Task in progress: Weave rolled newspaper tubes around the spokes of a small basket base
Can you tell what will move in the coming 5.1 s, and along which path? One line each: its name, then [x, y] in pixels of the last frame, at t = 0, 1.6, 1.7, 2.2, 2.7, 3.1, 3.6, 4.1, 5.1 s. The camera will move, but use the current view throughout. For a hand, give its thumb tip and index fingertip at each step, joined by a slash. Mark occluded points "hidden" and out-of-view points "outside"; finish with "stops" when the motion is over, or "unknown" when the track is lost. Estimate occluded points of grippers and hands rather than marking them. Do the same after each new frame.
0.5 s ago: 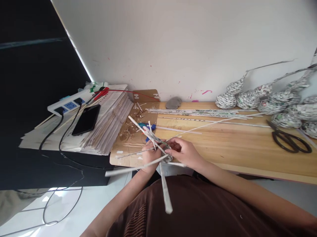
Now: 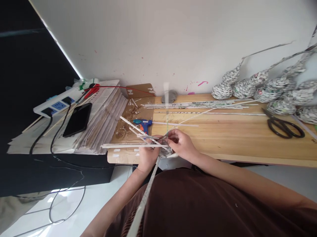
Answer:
small woven newspaper basket with long spokes: [165, 149] [166, 156] [167, 156] [168, 162] [172, 165] [180, 170] [180, 175] [179, 177] [176, 173]
left hand: [161, 141]/[161, 137] [162, 147]/[160, 146] [162, 148]/[160, 146] [166, 150]/[164, 149] [169, 157]/[166, 154] [174, 159]/[169, 156] [176, 161]/[171, 160] [174, 164]/[173, 162] [172, 163]/[170, 155]
right hand: [165, 140]/[167, 137] [165, 145]/[166, 145] [166, 145]/[167, 145] [166, 147]/[169, 148] [174, 150]/[175, 150] [182, 149]/[184, 146] [187, 139]/[180, 146] [178, 153]/[180, 155] [180, 161]/[177, 161]

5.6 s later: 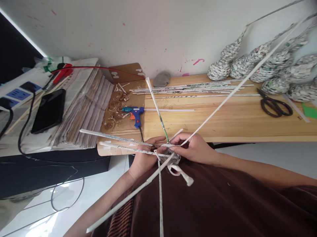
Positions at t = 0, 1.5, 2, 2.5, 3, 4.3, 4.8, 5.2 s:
small woven newspaper basket with long spokes: [169, 157] [171, 155] [170, 155] [170, 155] [168, 154] [163, 145] [162, 142] [162, 141]
left hand: [169, 147]/[166, 139] [168, 146]/[167, 144] [170, 144]/[168, 142] [170, 148]/[164, 147] [168, 148]/[164, 145] [159, 136]/[159, 136] [159, 132]/[159, 132] unknown
right hand: [172, 148]/[170, 147] [175, 147]/[175, 149] [176, 147]/[175, 149] [176, 146]/[174, 149] [173, 142]/[175, 146] [166, 117]/[168, 129] [165, 125]/[168, 121] [166, 130]/[165, 129]

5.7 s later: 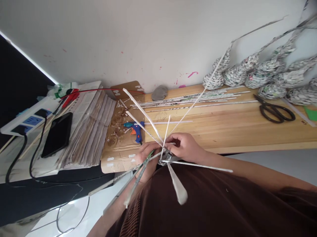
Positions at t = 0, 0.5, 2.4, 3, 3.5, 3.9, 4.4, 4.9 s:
small woven newspaper basket with long spokes: [165, 157] [166, 156] [153, 164] [125, 164] [116, 166] [118, 162] [118, 161] [121, 159]
left hand: [160, 147]/[162, 147] [161, 146]/[163, 144] [150, 148]/[149, 145] [120, 154]/[120, 151] [111, 157]/[109, 154] [114, 153]/[112, 149] [113, 153]/[113, 150] [116, 151]/[116, 149]
right hand: [166, 146]/[165, 146] [168, 147]/[168, 146] [157, 154]/[149, 153] [167, 118]/[169, 121] [165, 105]/[162, 106] [165, 108]/[164, 109] [164, 104]/[163, 104] [164, 105]/[164, 106]

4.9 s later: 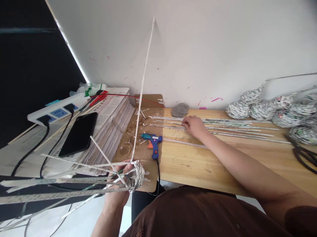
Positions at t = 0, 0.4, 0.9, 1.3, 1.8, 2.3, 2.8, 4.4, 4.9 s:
small woven newspaper basket with long spokes: [135, 176] [134, 175] [134, 181] [134, 186] [133, 190] [130, 187] [138, 189] hidden [139, 197]
blue hot glue gun: [154, 142] [154, 142] [154, 142] [154, 142] [157, 142] [174, 160] [182, 174] [194, 199] [196, 204]
left hand: [133, 165]/[131, 161] [132, 164]/[132, 161] [130, 169]/[130, 166] [132, 174]/[132, 170] [130, 177]/[130, 172] [128, 173]/[128, 169] [134, 175]/[134, 170] unknown
right hand: [184, 123]/[183, 124] [197, 134]/[194, 136] [191, 136]/[189, 138] [167, 147]/[171, 150] [157, 149]/[160, 150] [178, 173]/[176, 177] [184, 190]/[175, 181] [197, 194]/[197, 196] [194, 203]/[191, 200]

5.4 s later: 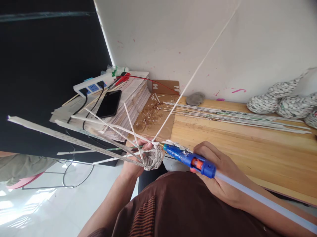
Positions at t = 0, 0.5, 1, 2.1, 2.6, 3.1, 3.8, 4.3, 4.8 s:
small woven newspaper basket with long spokes: [153, 157] [152, 156] [148, 156] [142, 151] [145, 148] [147, 148] [150, 147] stops
blue hot glue gun: [193, 161] [195, 162] [198, 135] [167, 126] stops
left hand: [153, 145]/[152, 142] [153, 144]/[152, 142] [147, 143]/[146, 141] [141, 141]/[140, 138] [145, 138]/[144, 137] [147, 138]/[145, 137] [150, 136]/[148, 134] [149, 138]/[148, 136] [151, 136]/[149, 135]
right hand: [193, 165]/[193, 164] [199, 162]/[197, 164] [197, 142]/[190, 149] [186, 107]/[186, 107] [189, 108]/[187, 110] [191, 107]/[188, 108] [189, 117]/[190, 118] [190, 118]/[190, 119] [192, 116]/[187, 116]

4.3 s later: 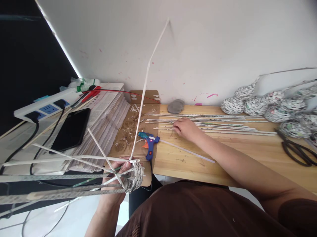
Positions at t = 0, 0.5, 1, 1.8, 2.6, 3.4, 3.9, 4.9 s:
small woven newspaper basket with long spokes: [133, 176] [134, 173] [139, 177] [145, 184] [153, 186] [162, 186] [162, 185] [168, 182]
rolled newspaper tube with black print: hidden [214, 134] [217, 138] [232, 150] [237, 157] [243, 165] [246, 168] [249, 161]
left hand: [130, 163]/[129, 160] [132, 161]/[130, 159] [135, 162]/[134, 160] [144, 169]/[142, 167] [151, 171]/[150, 168] [158, 171]/[160, 170] [159, 171]/[160, 170] [165, 167]/[166, 168]
right hand: [173, 127]/[174, 128] [174, 130]/[169, 129] [175, 152]/[166, 155] [178, 164]/[174, 166] [173, 169]/[174, 171] [167, 171]/[167, 172] [170, 170]/[167, 168] [177, 163]/[177, 165]

